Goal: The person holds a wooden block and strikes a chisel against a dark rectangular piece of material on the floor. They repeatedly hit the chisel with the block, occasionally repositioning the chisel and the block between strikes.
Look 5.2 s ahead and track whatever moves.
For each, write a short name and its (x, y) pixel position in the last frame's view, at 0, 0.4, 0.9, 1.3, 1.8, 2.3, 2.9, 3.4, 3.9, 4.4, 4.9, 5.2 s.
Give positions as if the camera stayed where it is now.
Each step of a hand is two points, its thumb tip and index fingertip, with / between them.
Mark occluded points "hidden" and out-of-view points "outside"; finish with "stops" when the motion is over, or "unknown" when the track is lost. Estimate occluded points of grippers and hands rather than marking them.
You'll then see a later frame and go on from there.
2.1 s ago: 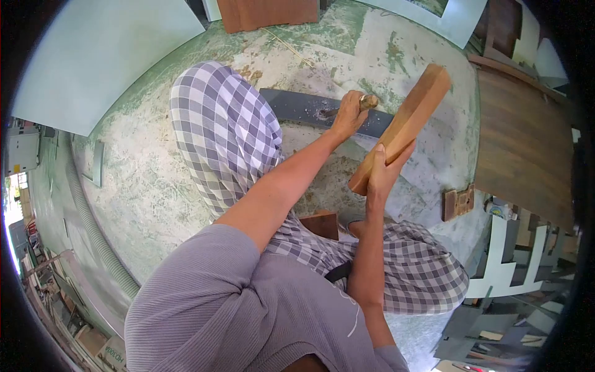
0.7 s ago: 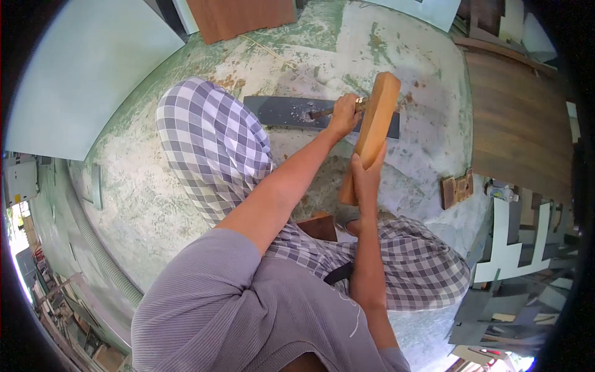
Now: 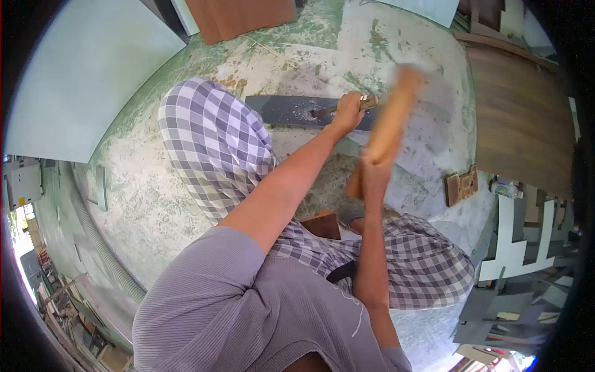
long wooden block: (387, 130) (378, 131) (377, 129) (398, 131) (389, 137) (378, 132) (383, 134) (409, 142) (403, 134) (402, 133) (396, 131) (394, 129)
wooden-handled chisel: (346, 108) (347, 109) (347, 107) (336, 84) (290, 103) (295, 111) (295, 152) (318, 116) (309, 120) (322, 69) (345, 88) (340, 83)
dark grey rectangular board: (324, 112) (324, 112) (324, 112) (324, 112) (328, 113) (328, 132) (327, 160) (349, 125) (345, 110) stops
left hand: (363, 111)/(361, 101) (364, 112)/(362, 101) (363, 111)/(362, 101) (348, 80)/(343, 73) (312, 108)/(309, 97) (313, 122)/(308, 112) (309, 151)/(313, 145) (338, 118)/(339, 112) (329, 119)/(328, 113) (331, 61)/(323, 58) (356, 93)/(352, 77) (352, 85)/(345, 71)
right hand: (375, 148)/(409, 139) (366, 148)/(394, 133) (364, 145)/(388, 133) (385, 140)/(407, 135) (378, 143)/(398, 139) (368, 139)/(388, 133) (374, 139)/(391, 134) (401, 143)/(413, 142) (395, 138)/(408, 137) (395, 137)/(408, 135) (387, 135)/(405, 133) (384, 135)/(403, 134)

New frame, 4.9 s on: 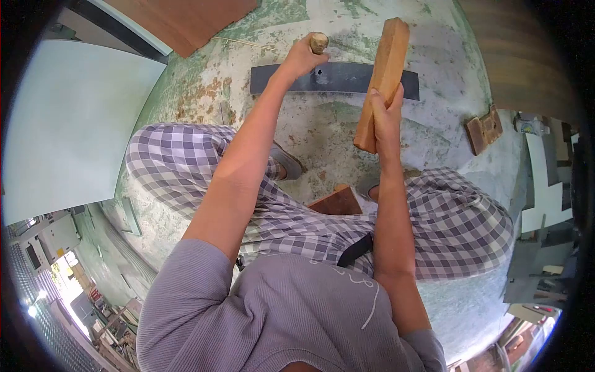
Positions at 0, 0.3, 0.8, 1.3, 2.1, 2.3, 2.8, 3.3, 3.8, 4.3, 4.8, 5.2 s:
long wooden block: (384, 83) (382, 82) (375, 80) (353, 54) (304, 49) (296, 28) (322, 38) (391, 44) (387, 52) (360, 83) (368, 82) (378, 89)
wooden-handled chisel: (317, 54) (310, 51) (306, 51) (298, 55) (295, 59) (294, 54) (304, 54) (321, 53) (340, 58) (332, 59) (336, 58) (343, 65)
left hand: (329, 55)/(322, 41) (323, 49)/(313, 37) (319, 45)/(305, 40) (316, 46)/(301, 40) (308, 47)/(296, 41) (306, 47)/(295, 42) (312, 53)/(306, 40) (330, 58)/(333, 39) (347, 66)/(361, 48) (342, 65)/(354, 46) (351, 64)/(357, 48) (357, 68)/(356, 56)
right hand: (373, 90)/(397, 83) (370, 91)/(396, 84) (362, 92)/(391, 81) (346, 82)/(380, 47) (319, 75)/(315, 26) (302, 65)/(306, 10) (339, 74)/(343, 14) (400, 83)/(418, 30) (376, 102)/(415, 63) (354, 119)/(385, 81) (356, 118)/(392, 83) (363, 119)/(401, 92)

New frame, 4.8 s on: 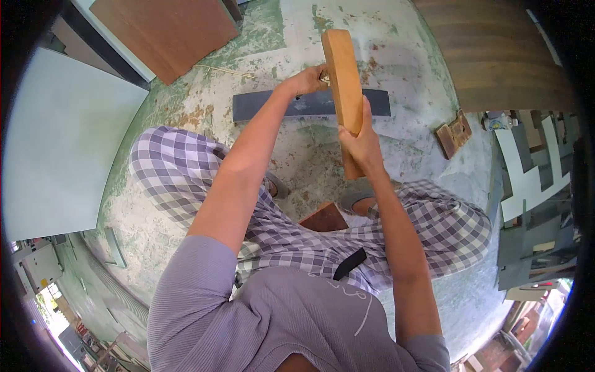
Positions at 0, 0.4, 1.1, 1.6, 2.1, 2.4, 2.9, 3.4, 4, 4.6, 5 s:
long wooden block: (347, 99) (355, 104) (369, 117) (392, 117) (348, 111) (365, 99) (353, 93) (343, 94) (320, 75) (304, 57) (271, 82)
wooden-handled chisel: (316, 82) (322, 88) (329, 94) (329, 87) (312, 88) (270, 76) (260, 80) (263, 78) (257, 83) stops
dark grey rectangular board: (311, 103) (311, 103) (311, 103) (311, 103) (311, 103) (299, 100) stops
left hand: (330, 86)/(334, 72) (334, 90)/(334, 79) (341, 98)/(343, 88) (338, 93)/(340, 83) (324, 89)/(322, 78) (279, 67)/(265, 63) (272, 70)/(251, 68) (271, 72)/(252, 73) (264, 74)/(244, 77) (265, 77)/(246, 80) (263, 73)/(247, 75)
right hand: (339, 130)/(367, 98) (345, 131)/(375, 105) (359, 129)/(382, 116) (376, 129)/(403, 123) (341, 130)/(363, 111) (355, 118)/(378, 101) (344, 110)/(369, 93) (335, 115)/(362, 93) (318, 107)/(342, 70) (307, 89)/(325, 47) (286, 99)/(272, 62)

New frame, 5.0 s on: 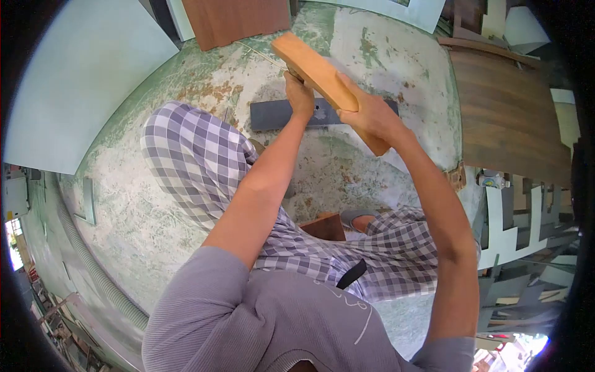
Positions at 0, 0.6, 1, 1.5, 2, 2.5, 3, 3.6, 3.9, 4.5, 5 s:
long wooden block: (331, 89) (323, 67) (325, 67) (318, 46) (308, 39) (288, 56) (385, 100) (436, 146) (439, 148) (428, 145) (430, 150)
wooden-handled chisel: (300, 84) (303, 84) (303, 83) (301, 80) (300, 81) (300, 91) (281, 98) (279, 107) (296, 91) (286, 87) (322, 77)
left hand: (312, 74)/(295, 69) (313, 75)/(301, 72) (315, 73)/(300, 69) (311, 75)/(298, 72) (310, 75)/(299, 76) (306, 78)/(295, 75) (285, 91)/(278, 92) (274, 100)/(272, 103) (301, 85)/(282, 83) (287, 74)/(276, 75) (329, 79)/(322, 65)
right hand: (341, 112)/(338, 71) (329, 91)/(327, 46) (324, 85)/(323, 45) (316, 68)/(316, 28) (309, 65)/(308, 21) (306, 87)/(298, 44) (393, 134)/(397, 88) (438, 180)/(451, 143) (439, 177)/(454, 141) (430, 176)/(443, 140) (432, 180)/(445, 145)

